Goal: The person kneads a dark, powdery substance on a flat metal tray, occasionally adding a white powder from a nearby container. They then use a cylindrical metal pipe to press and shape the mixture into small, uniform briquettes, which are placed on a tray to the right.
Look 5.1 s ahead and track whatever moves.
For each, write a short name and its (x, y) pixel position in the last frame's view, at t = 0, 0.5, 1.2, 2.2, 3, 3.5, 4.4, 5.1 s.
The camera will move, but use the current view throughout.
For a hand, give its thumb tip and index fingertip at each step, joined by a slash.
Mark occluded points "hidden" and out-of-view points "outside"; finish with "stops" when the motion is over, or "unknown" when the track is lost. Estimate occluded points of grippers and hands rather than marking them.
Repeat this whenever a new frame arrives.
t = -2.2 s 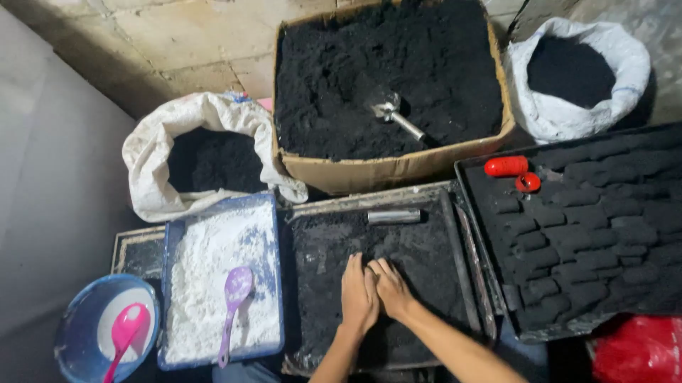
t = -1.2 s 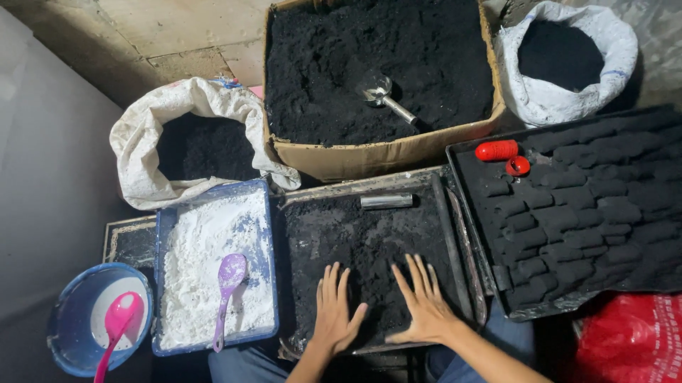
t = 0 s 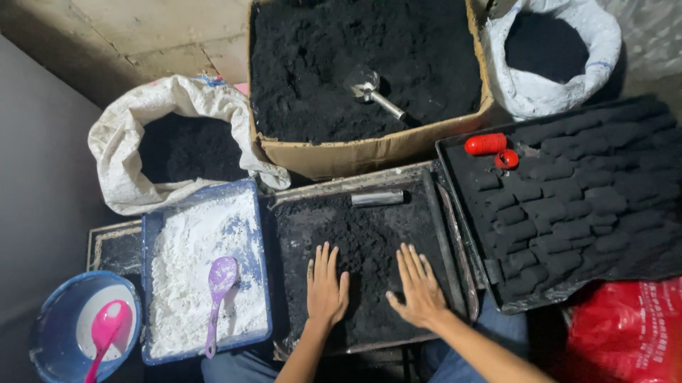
batch of black powder mixture: (370, 274) (355, 272) (351, 268) stops
left hand: (344, 271)/(335, 248) (342, 260)/(335, 239) (346, 244)/(316, 219) (331, 239)/(343, 239) (323, 250)/(299, 232) (329, 262)/(308, 248) (357, 260)/(331, 237) (317, 246)/(310, 227)
right hand: (386, 292)/(399, 250) (355, 271)/(360, 241) (354, 237)/(353, 213) (352, 255)/(353, 261) (351, 316)/(362, 262) (346, 302)/(353, 257) (338, 265)/(333, 240) (359, 293)/(367, 239)

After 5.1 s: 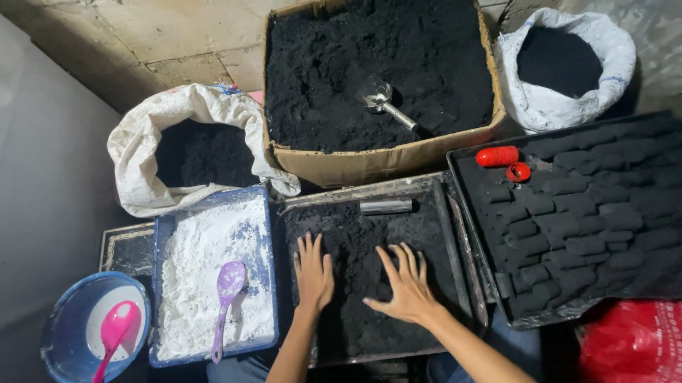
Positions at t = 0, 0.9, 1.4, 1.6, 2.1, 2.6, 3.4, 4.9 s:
left hand: (327, 254)/(320, 235) (366, 243)/(363, 263) (359, 256)/(361, 246) (337, 254)/(342, 245) (339, 265)/(337, 257) (317, 277)/(311, 258) (212, 280)/(207, 272) (329, 265)/(336, 244)
right hand: (369, 303)/(378, 250) (374, 260)/(376, 266) (379, 250)/(377, 243) (385, 250)/(379, 242) (353, 259)/(354, 246) (232, 244)/(227, 227) (228, 248)/(226, 251) (343, 289)/(348, 252)

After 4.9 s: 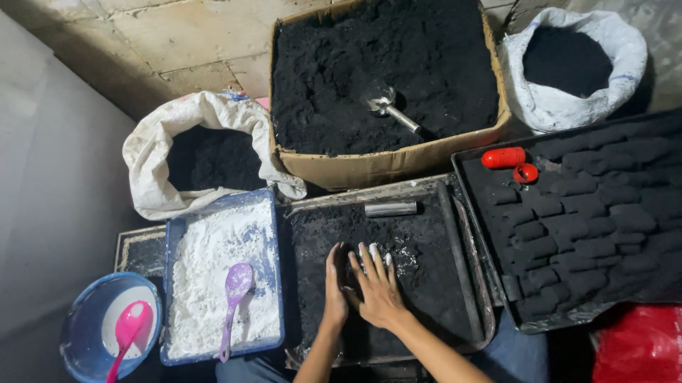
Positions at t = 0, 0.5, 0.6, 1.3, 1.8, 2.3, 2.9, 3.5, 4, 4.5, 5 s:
left hand: (330, 267)/(338, 245) (351, 268)/(341, 241) (352, 266)/(343, 241) (350, 254)/(344, 236) (315, 256)/(337, 235) (338, 260)/(331, 241) (326, 250)/(334, 232) (331, 254)/(340, 240) (354, 245)/(355, 227) (331, 249)/(335, 231) (337, 246)/(337, 241)
right hand: (346, 290)/(350, 253) (364, 285)/(353, 264) (371, 287)/(357, 274) (380, 286)/(378, 260) (351, 316)/(348, 260) (358, 256)/(357, 254) (343, 265)/(343, 234) (358, 269)/(367, 268) (385, 271)/(383, 242) (356, 280)/(354, 266) (368, 265)/(375, 264)

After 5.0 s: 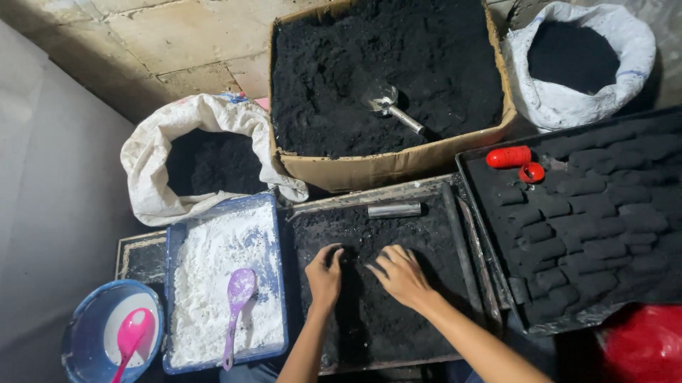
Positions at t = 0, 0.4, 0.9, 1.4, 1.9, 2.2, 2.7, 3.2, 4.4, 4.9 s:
batch of black powder mixture: (362, 279) (368, 277) (365, 279) (363, 279) (392, 282) (380, 280) (362, 277) (383, 285) (375, 286) (367, 282)
left hand: (340, 249)/(340, 244) (348, 255)/(352, 235) (355, 250)/(349, 234) (340, 257)/(343, 242) (391, 255)/(389, 233) (365, 280)/(355, 257) (336, 234)/(332, 217) (363, 279)/(364, 261) (355, 267)/(361, 253) (354, 265)/(357, 247)
right hand: (371, 268)/(379, 267) (362, 259)/(355, 231) (350, 296)/(352, 253) (360, 269)/(364, 265) (402, 267)/(405, 236) (374, 245)/(373, 220) (338, 272)/(342, 269) (413, 239)/(414, 221) (372, 353)/(390, 276) (351, 317)/(363, 250)

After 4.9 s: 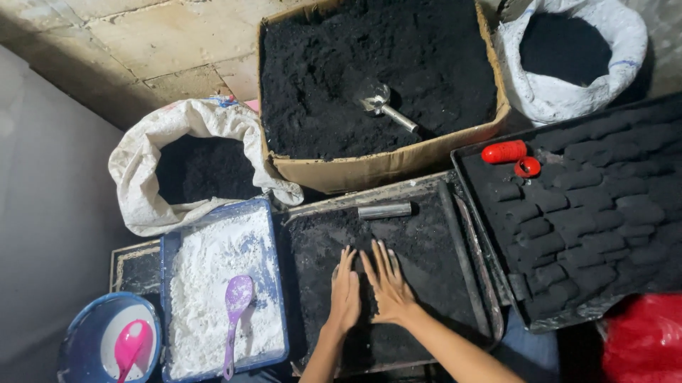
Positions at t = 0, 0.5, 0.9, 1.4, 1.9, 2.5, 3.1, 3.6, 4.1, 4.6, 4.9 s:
left hand: (353, 269)/(355, 250) (342, 269)/(350, 256) (348, 277)/(355, 258) (357, 282)/(342, 255) (327, 298)/(314, 281) (361, 259)/(363, 233) (357, 281)/(338, 256) (349, 266)/(341, 246) (309, 269)/(324, 251) (333, 285)/(341, 268) (347, 278)/(348, 253)
right hand: (352, 320)/(362, 253) (371, 279)/(360, 276) (382, 321)/(371, 266) (349, 291)/(348, 253) (364, 283)/(375, 268) (366, 284)/(362, 250) (355, 288)/(349, 259) (391, 286)/(394, 268) (378, 269)/(375, 273) (374, 265)/(377, 242) (368, 335)/(356, 266)

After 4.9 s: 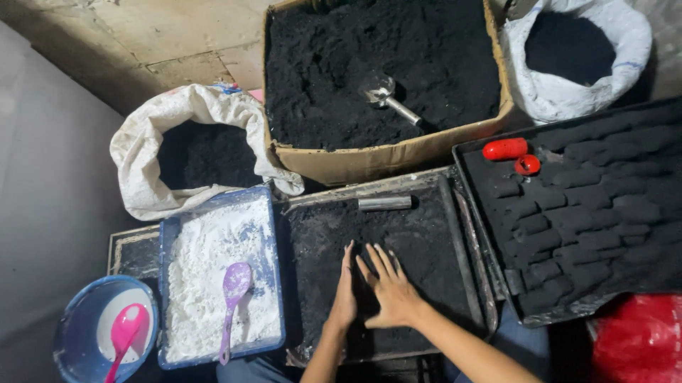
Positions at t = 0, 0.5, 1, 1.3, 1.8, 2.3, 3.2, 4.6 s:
long dark rod: (461, 250) (461, 250) (461, 250) (461, 250) (461, 250) (461, 250) (460, 240) (396, 215)
batch of black powder mixture: (365, 282) (365, 273) (373, 275) (372, 272) (381, 283) stops
left hand: (348, 268)/(349, 244) (353, 251)/(351, 229) (334, 266)/(328, 247) (353, 249)/(346, 229) (354, 255)/(353, 236) (356, 256)/(354, 237) (354, 257)/(357, 242) (358, 249)/(346, 229)
right hand: (367, 325)/(356, 257) (343, 271)/(345, 255) (399, 275)/(417, 237) (378, 262)/(389, 229) (405, 289)/(441, 267) (409, 285)/(439, 253) (455, 249)/(466, 238) (395, 227)/(382, 214)

